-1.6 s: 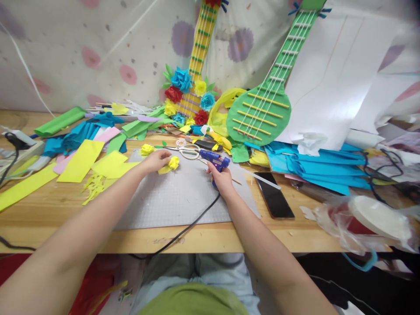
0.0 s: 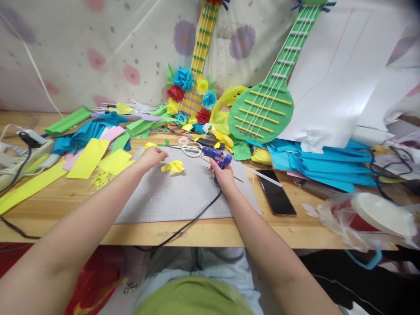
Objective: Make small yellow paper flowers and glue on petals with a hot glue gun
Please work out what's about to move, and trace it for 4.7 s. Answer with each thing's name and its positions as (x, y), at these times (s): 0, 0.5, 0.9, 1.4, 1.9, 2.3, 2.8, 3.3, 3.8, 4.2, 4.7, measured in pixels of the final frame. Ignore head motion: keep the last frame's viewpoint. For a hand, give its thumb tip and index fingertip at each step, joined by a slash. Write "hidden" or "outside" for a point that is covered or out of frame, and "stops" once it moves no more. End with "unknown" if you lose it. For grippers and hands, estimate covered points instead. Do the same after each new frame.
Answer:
blue hot glue gun: (219, 157) (217, 157) (217, 157) (217, 158) (216, 158) (216, 158) (216, 159) (214, 159) (203, 168) stops
small yellow paper petal: hidden hidden hidden (161, 166) (160, 165) (157, 162) (157, 162) (146, 166) (173, 167) (175, 168) (176, 168)
left hand: (168, 155)/(167, 158) (169, 167)/(164, 163) (166, 167)/(163, 164) (158, 166)/(153, 162) (160, 166)/(156, 168) (157, 163)/(157, 171) (155, 162)/(156, 157) (151, 159)/(152, 158) (172, 166)/(173, 171) (174, 166)/(175, 173) (176, 167)/(176, 176)
right hand: (211, 159)/(210, 169) (210, 159)/(210, 170) (210, 159)/(209, 170) (209, 159)/(210, 170) (209, 160)/(209, 171) (208, 160)/(209, 171) (208, 160)/(209, 171) (206, 162)/(206, 169) (197, 174)/(199, 176) (195, 175)/(196, 176) (195, 175)/(196, 175)

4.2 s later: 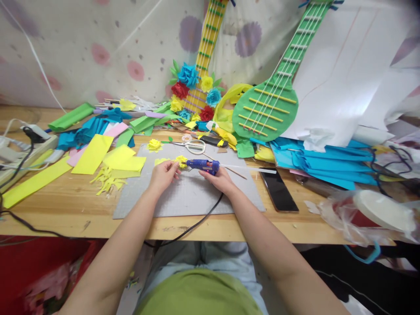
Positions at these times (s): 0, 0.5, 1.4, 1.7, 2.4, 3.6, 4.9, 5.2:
blue hot glue gun: (205, 165) (205, 165) (205, 166) (206, 165) (211, 161) stops
small yellow paper petal: (180, 164) (181, 164) (180, 164) (176, 163) (170, 162) (176, 159) (177, 160) hidden
left hand: (179, 163)/(180, 169) (182, 164)/(181, 172) (180, 163)/(180, 169) (176, 161)/(178, 165) (170, 159)/(170, 155) (182, 160)/(177, 154) stops
right hand: (200, 172)/(201, 172) (200, 171)/(200, 171) (199, 172)/(199, 171) (201, 171)/(201, 172) (205, 165)/(207, 170) stops

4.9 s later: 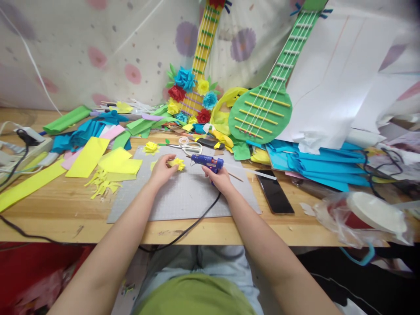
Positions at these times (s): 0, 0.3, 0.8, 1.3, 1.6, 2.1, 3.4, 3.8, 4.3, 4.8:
small yellow paper petal: hidden hidden (155, 165) (156, 164) (157, 164) (170, 162) (178, 163) (169, 158) (179, 163) (176, 164)
left hand: (178, 165)/(176, 157) (177, 165)/(174, 159) (150, 157)/(150, 157) (156, 167)/(150, 167) (153, 164)/(149, 165) (169, 162)/(169, 161) (177, 167)/(177, 166) (170, 162)/(166, 160) (178, 164)/(177, 164) (178, 165)/(172, 160)

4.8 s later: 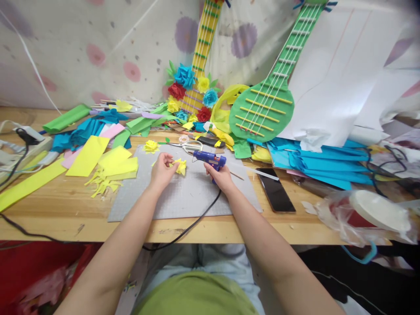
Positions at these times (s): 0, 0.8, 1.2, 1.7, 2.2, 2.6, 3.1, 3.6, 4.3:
left hand: (178, 163)/(173, 158) (180, 165)/(176, 152) (180, 165)/(174, 154) (179, 165)/(175, 154) (180, 162)/(173, 156) (177, 161)/(173, 157) (178, 163)/(177, 154) (178, 160)/(173, 157) (166, 158)/(164, 156)

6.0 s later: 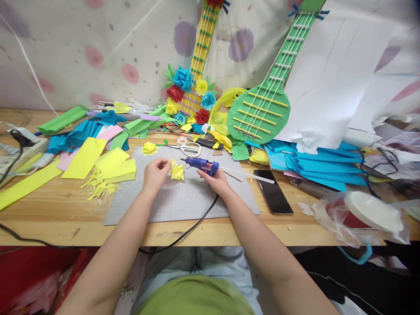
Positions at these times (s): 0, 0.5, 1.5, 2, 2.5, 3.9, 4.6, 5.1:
blue hot glue gun: (205, 165) (202, 166) (212, 160) (213, 160) (217, 158) (202, 149) (218, 155) (216, 155)
yellow paper flower: (177, 172) (177, 172) (177, 172) (177, 172) (177, 172) (181, 167) (185, 168) (185, 168)
small yellow paper petal: (173, 162) (175, 163) (169, 159) (175, 155) (183, 157) (169, 167) (177, 159) (177, 157)
left hand: (170, 163)/(170, 164) (173, 163)/(173, 165) (169, 160)/(169, 162) (176, 154)/(174, 157) (186, 157)/(182, 158) (179, 157)/(174, 158) (177, 162)/(179, 161) (175, 156)/(177, 154)
right hand: (198, 171)/(198, 172) (196, 172)/(197, 174) (203, 163)/(207, 173) (205, 162)/(207, 172) (208, 160)/(209, 171) (198, 145)/(195, 152) (211, 156)/(209, 159) (211, 156)/(208, 160)

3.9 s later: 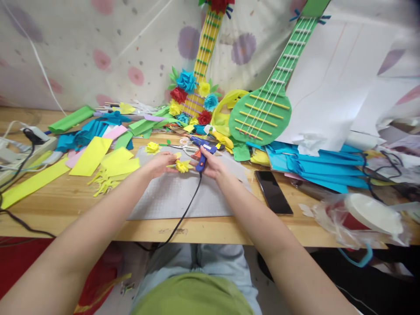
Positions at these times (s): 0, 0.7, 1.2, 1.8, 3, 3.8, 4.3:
blue hot glue gun: (204, 149) (219, 155) stops
small yellow paper petal: (171, 166) (179, 158) (180, 157) hidden hidden hidden hidden
left hand: (182, 156)/(177, 158) (180, 162)/(181, 160) (178, 155)/(180, 154) (177, 153)/(176, 150) (178, 161)/(174, 161) (179, 163)/(172, 163) (182, 166)/(174, 165)
right hand: (200, 145)/(197, 152) (213, 156)/(210, 159) stops

